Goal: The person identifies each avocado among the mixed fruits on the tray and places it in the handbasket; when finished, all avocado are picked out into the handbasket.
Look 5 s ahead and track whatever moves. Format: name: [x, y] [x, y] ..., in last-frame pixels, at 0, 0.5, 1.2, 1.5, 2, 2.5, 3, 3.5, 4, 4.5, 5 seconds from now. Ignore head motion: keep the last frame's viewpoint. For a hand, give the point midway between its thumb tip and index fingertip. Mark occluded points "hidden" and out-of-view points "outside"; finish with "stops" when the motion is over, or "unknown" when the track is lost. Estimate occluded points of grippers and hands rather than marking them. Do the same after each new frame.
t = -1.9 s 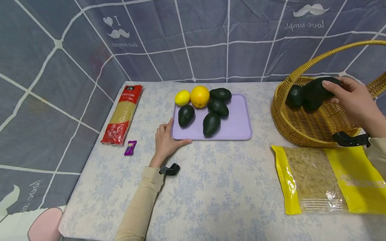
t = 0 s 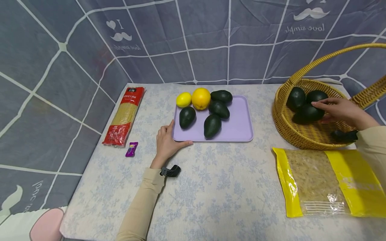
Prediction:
right hand: [314, 104] [314, 106] [323, 106] [322, 105] [305, 102] [270, 110] [232, 108] [216, 113] [213, 115] [210, 117] [208, 117]

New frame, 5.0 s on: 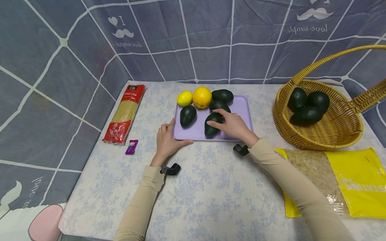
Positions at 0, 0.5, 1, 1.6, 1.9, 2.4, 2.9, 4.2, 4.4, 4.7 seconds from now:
dark green avocado: [213, 125] [212, 125] [212, 126] [214, 126] [218, 123] [226, 120] [237, 115] [316, 102] [328, 102] [342, 102]
right hand: [209, 117] [207, 117] [207, 119] [208, 119] [212, 116] [221, 112] [234, 109] [317, 97] [332, 97] [344, 96]

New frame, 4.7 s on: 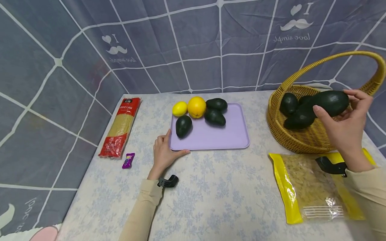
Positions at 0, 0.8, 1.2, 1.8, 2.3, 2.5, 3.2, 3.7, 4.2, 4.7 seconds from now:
dark green avocado: [329, 104] [334, 106] [331, 112] [326, 116] [323, 120] stops
right hand: [330, 98] [336, 100] [330, 106] [324, 113] [321, 114] [320, 113] [325, 116] [328, 117] [332, 110] [332, 107]

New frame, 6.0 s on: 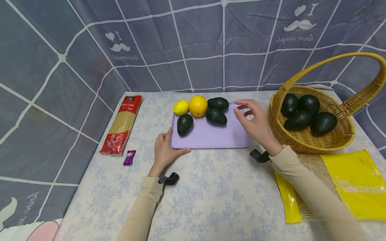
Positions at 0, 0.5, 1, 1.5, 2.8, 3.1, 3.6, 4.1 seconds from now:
right hand: [233, 107] [220, 103] [214, 107] [212, 110] [209, 115] [210, 116] [210, 117] [212, 120]

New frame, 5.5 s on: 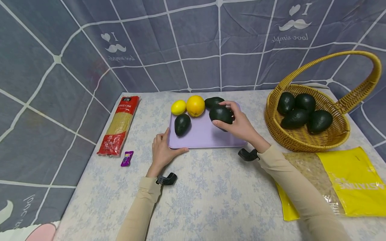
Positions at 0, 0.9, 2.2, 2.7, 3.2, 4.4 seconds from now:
dark green avocado: [221, 116] [253, 108] [311, 106] [315, 115] [314, 124] [310, 131]
right hand: [216, 113] [252, 100] [310, 98] [311, 110] [309, 118] [306, 125]

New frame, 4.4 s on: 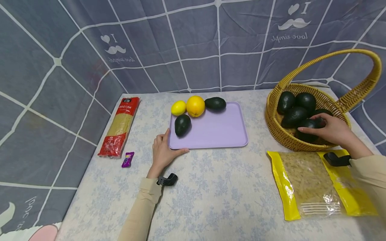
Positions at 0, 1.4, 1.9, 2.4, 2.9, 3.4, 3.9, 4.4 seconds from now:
right hand: [306, 125] [307, 123] [309, 122] [309, 122] [306, 115] [294, 110] [268, 110] [242, 108]

